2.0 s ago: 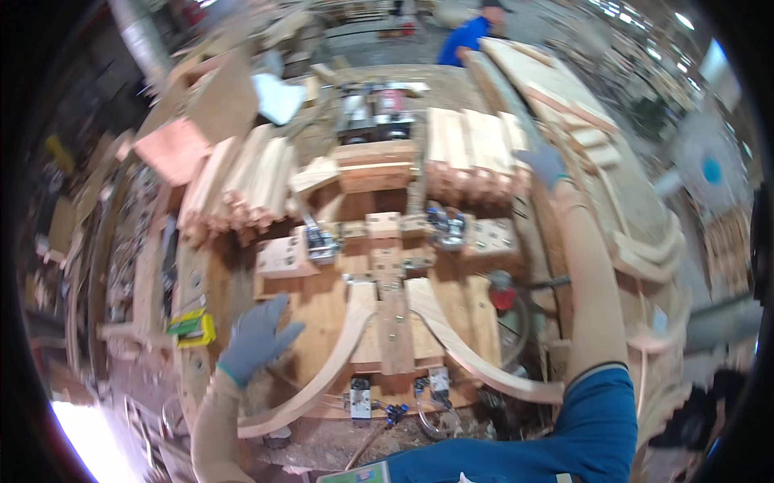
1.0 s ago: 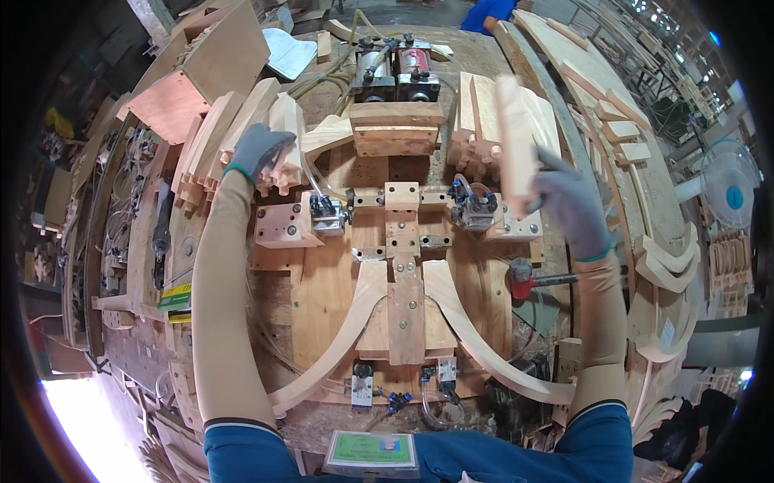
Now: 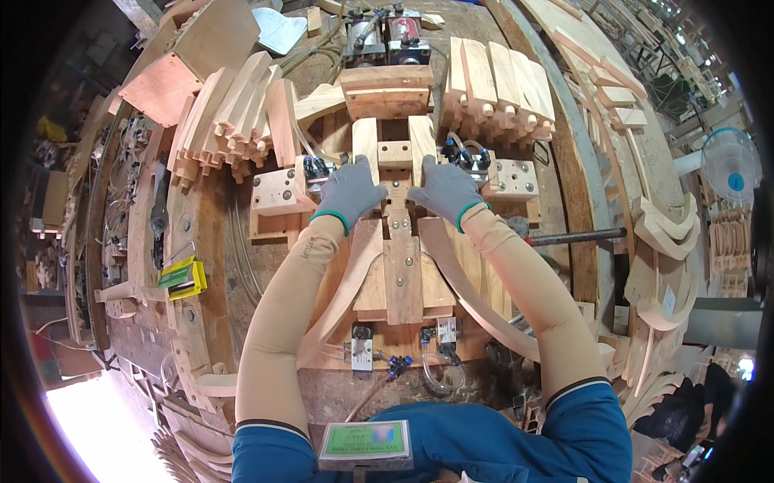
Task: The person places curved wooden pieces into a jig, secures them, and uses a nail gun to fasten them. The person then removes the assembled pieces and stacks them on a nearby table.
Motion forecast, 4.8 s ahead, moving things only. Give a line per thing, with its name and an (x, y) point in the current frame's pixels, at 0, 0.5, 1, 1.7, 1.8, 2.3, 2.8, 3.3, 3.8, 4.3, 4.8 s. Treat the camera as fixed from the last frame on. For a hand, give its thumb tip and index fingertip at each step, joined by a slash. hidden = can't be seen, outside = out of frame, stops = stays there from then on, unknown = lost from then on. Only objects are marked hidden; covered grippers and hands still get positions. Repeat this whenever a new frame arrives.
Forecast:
short wooden piece with dowel end: (423, 157) (419, 158) (427, 156) (431, 215) stops
short wooden piece with dowel end: (365, 159) (362, 157) (372, 154) (364, 218) stops
left hand: (382, 189)/(356, 170) (379, 191)/(356, 176) (380, 193)/(364, 183) (350, 346)/(310, 320) (339, 343)/(304, 325) (326, 324)/(306, 316) (358, 325)/(344, 311) (370, 318)/(362, 317) (368, 313)/(361, 311) (370, 315)/(362, 314) (334, 331)/(309, 301)
right hand: (414, 192)/(434, 173) (413, 198)/(433, 173) (414, 200)/(432, 176) (448, 336)/(456, 324) (443, 348)/(456, 340) (439, 328)/(451, 322) (463, 369)/(464, 359) (475, 382)/(474, 374) (469, 385)/(469, 376) (474, 390)/(474, 382) (534, 348)/(536, 338)

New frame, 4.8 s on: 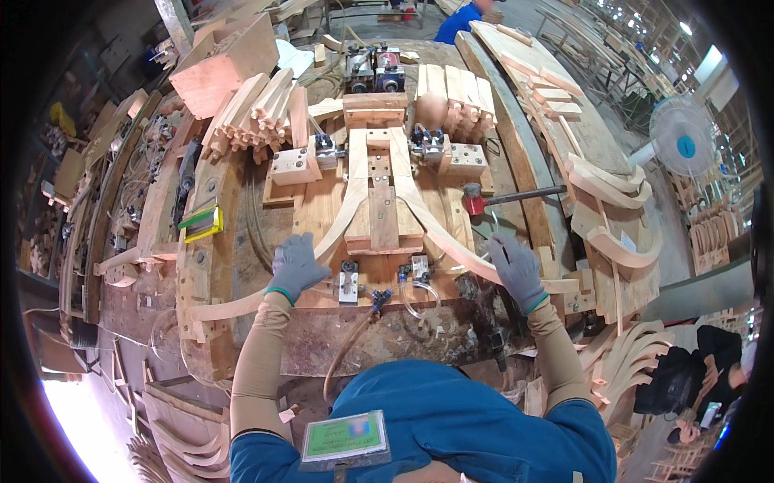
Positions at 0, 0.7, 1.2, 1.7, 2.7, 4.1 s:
red-headed mallet with dark handle: (496, 199) (496, 199) (496, 199) (496, 199) (485, 175) (482, 18)
left hand: (327, 266)/(309, 239) (315, 273)/(306, 266) (316, 268)/(308, 262) (314, 264)/(309, 261) (312, 276)/(304, 270) (312, 271)/(310, 269)
right hand: (489, 251)/(489, 245) (473, 223)/(475, 218) (422, 279)/(426, 273) (422, 278)/(425, 273) (500, 185)/(508, 177) (473, 67)/(468, 66)

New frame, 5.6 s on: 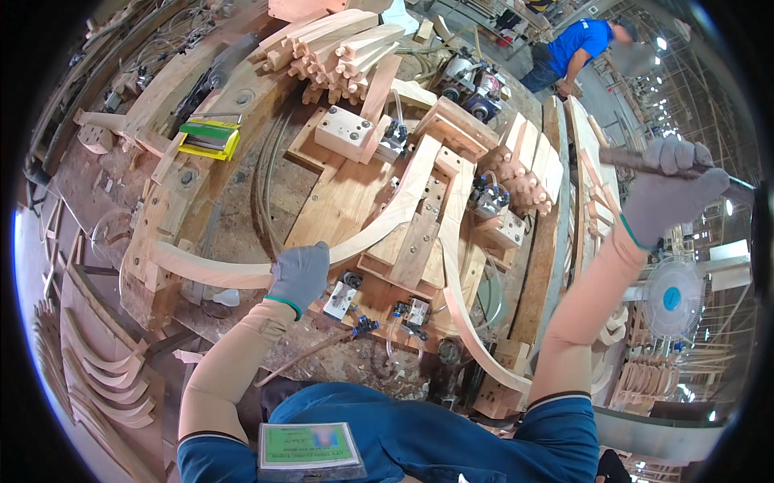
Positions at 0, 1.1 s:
red-headed mallet with dark handle: (714, 178) (622, 180)
right hand: (702, 170)/(671, 154) (599, 226)/(583, 232)

